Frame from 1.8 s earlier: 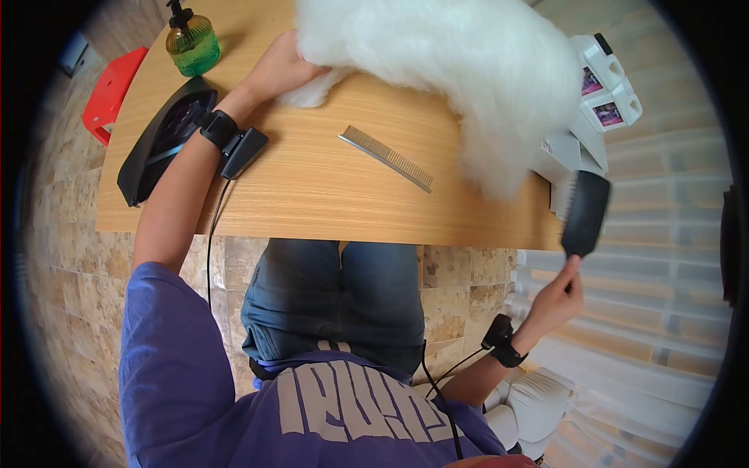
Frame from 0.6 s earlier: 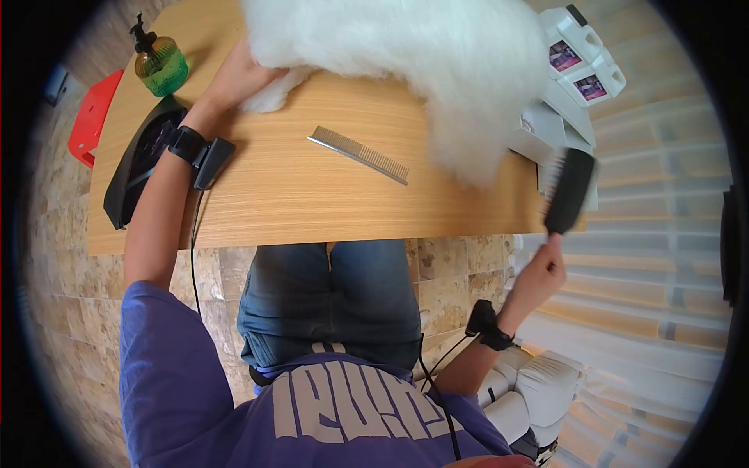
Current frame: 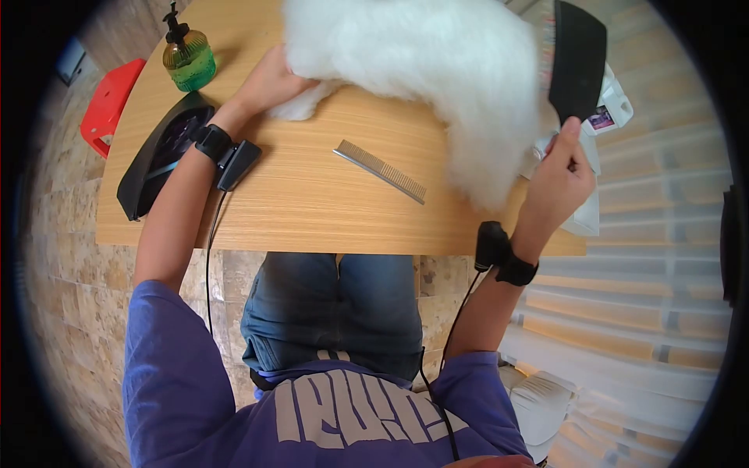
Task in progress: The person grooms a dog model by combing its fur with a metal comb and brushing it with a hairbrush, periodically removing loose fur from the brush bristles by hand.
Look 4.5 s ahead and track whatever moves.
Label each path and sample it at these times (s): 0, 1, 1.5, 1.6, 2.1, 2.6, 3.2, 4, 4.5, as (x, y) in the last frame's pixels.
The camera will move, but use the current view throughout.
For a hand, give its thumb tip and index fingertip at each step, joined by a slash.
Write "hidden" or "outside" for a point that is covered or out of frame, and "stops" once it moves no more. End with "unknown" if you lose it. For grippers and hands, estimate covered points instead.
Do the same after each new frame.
black paddle hairbrush with colorful bristles: (576, 68) (520, 212) (557, 227) (557, 227) (543, 218) (473, 202) (487, 199) (511, 207) (486, 204)
fluffy white dog model: (424, 47) (444, 67) (461, 66) stops
left hand: (324, 73)/(328, 53) (320, 75)/(324, 52) (302, 68)/(309, 45) (288, 55)/(302, 47) (251, 12)/(267, 10) (484, 165)/(508, 144) (514, 157)/(527, 142) (506, 111)/(482, 126) (510, 144)/(527, 142)
right hand: (572, 119)/(552, 162) (518, 250)/(502, 276) (533, 258)/(509, 279) (533, 257)/(507, 280) (520, 249)/(496, 279) (468, 244)/(461, 273) (476, 242)/(466, 274) (486, 244)/(472, 284) (469, 243)/(451, 285)

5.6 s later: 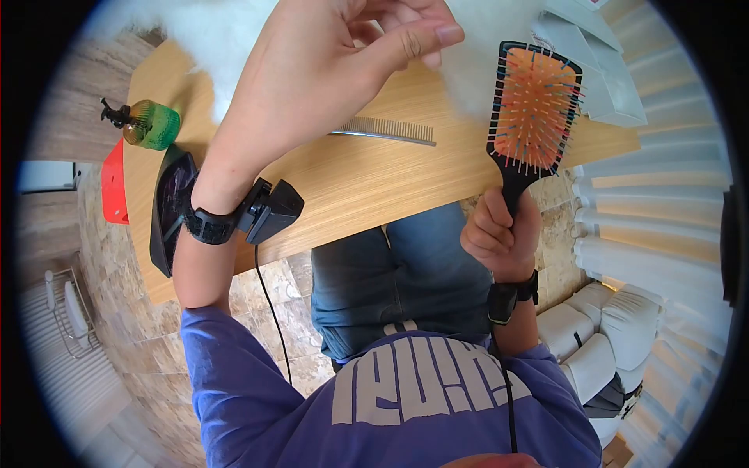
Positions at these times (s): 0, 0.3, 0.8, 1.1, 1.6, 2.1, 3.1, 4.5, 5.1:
black paddle hairbrush with colorful bristles: (532, 115) (529, 114) (524, 121) (526, 122) (521, 109) (523, 118) (539, 108) (537, 100) (507, 104)
tuft of loose white fur: hidden hidden hidden (476, 93) hidden hidden (492, 104) hidden hidden
left hand: (447, 31)/(447, 34) (466, 70)/(466, 67) (481, 101)/(474, 99) (469, 98)/(468, 96) (484, 124)/(486, 118) (494, 145)/(486, 137) (476, 96)/(466, 95) (514, 179)/(554, 150) (479, 162)/(505, 147)
right hand: (520, 168)/(514, 225) (513, 170)/(508, 229) (503, 173)/(488, 233) (501, 177)/(491, 230) (522, 163)/(495, 208) (521, 174)/(489, 214) (525, 162)/(512, 206) (507, 173)/(492, 230) (489, 178)/(478, 220)

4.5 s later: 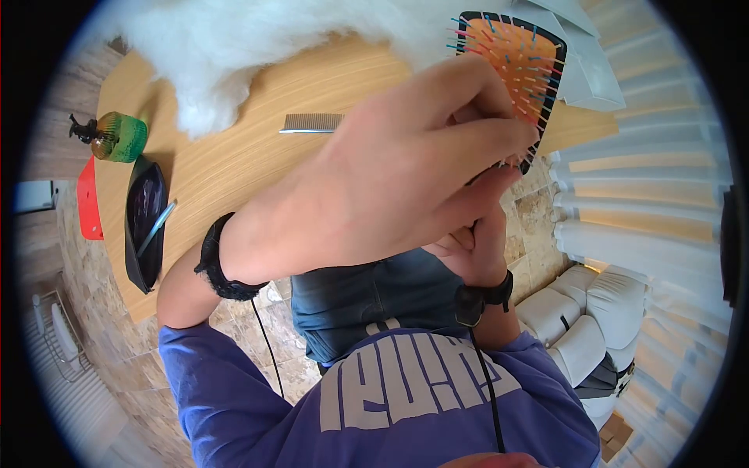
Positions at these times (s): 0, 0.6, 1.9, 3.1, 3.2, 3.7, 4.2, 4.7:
black paddle hairbrush with colorful bristles: (513, 84) (482, 90) (520, 96) (577, 115) (572, 115) (402, 122) (376, 83) (376, 83)
tuft of loose white fur: hidden hidden hidden hidden hidden hidden (452, 98) (462, 133)
left hand: (492, 170)/(534, 137) (453, 153)/(479, 135) (455, 93)/(467, 79) (422, 13)/(425, 26) outside (407, 36)/(406, 30) (421, 91)/(432, 86) (455, 135)/(460, 147)
right hand: (482, 163)/(470, 223) (464, 169)/(454, 214) (497, 161)/(499, 219) (553, 160)/(532, 201) (552, 160)/(532, 196) (448, 143)/(454, 150) (445, 124)/(470, 90) (474, 138)/(470, 127)

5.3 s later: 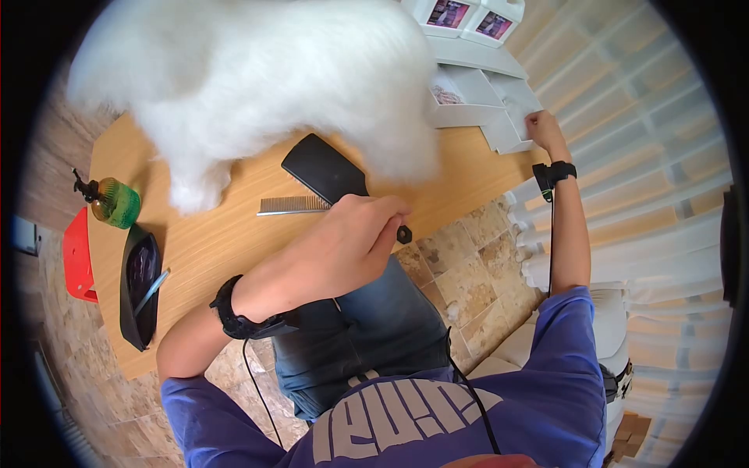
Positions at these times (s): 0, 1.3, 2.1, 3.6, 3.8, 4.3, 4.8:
black paddle hairbrush with colorful bristles: (328, 173) (319, 183) (206, 95) (229, 187) (245, 90) (273, 40) (236, 85)
fluffy white dog model: (275, 76) (275, 76) (295, 43) (275, 76) (250, 66) (278, 78) (280, 75)
left hand: (397, 219)/(406, 213) (155, 156)/(151, 148) (204, 176)/(192, 152) stops
right hand: (529, 114)/(530, 115) (374, 206)/(377, 196) (236, 126)/(253, 122) (261, 185)/(267, 164) (257, 137)/(276, 140) (307, 73)/(306, 116) (280, 111)/(289, 125)

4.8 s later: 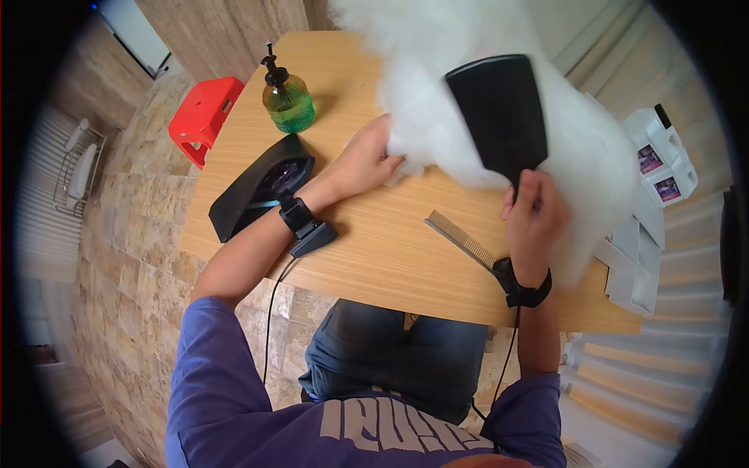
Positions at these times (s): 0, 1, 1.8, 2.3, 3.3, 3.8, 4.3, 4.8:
black paddle hairbrush with colorful bristles: (501, 117) (405, 190) (461, 144) (436, 182) (443, 152) (472, 131) (448, 149) (449, 142)
fluffy white dog model: (515, 123) (496, 124) (504, 109) (477, 117) (506, 122) (526, 119) (512, 125) (507, 129)
left hand: (400, 155)/(415, 130) (396, 155)/(398, 129) (398, 158)/(398, 138) (399, 154)/(399, 134) (399, 155)/(402, 128) (396, 148)/(397, 140) (398, 157)/(401, 130) (394, 151)/(408, 121)
right hand: (521, 170)/(515, 183) (463, 192)/(472, 197) (505, 172)/(505, 183) (476, 199)/(483, 194) (482, 184)/(494, 186) (518, 169)/(518, 175) (499, 181)/(500, 183) (491, 172)/(494, 177)

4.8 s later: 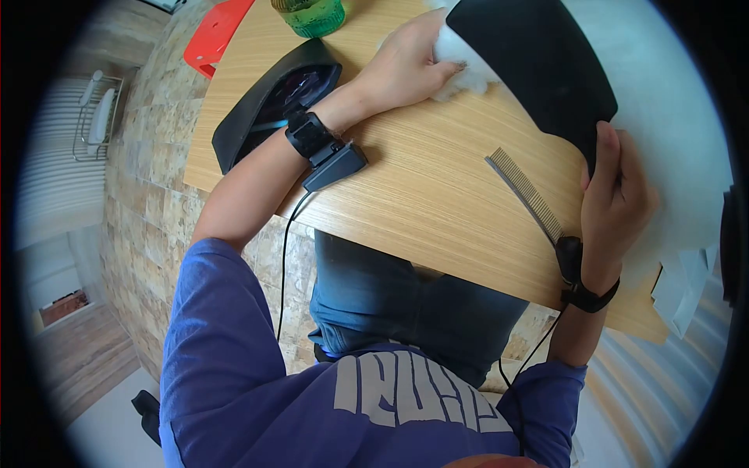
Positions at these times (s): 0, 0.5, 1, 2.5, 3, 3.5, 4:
black paddle hairbrush with colorful bristles: (541, 64) (475, 106) hidden hidden hidden hidden hidden
fluffy white dog model: (632, 76) (600, 70) (627, 59) (591, 50) (583, 44) (580, 52) (571, 59)
left hand: (457, 61)/(479, 27) (457, 69)/(467, 30) (452, 65)/(474, 33) (449, 31)/(452, 16) (447, 28)/outside (456, 35)/(458, 5) (432, 12)/(440, 16)
right hand: (596, 123)/(595, 131) (555, 137)/(561, 155) unknown

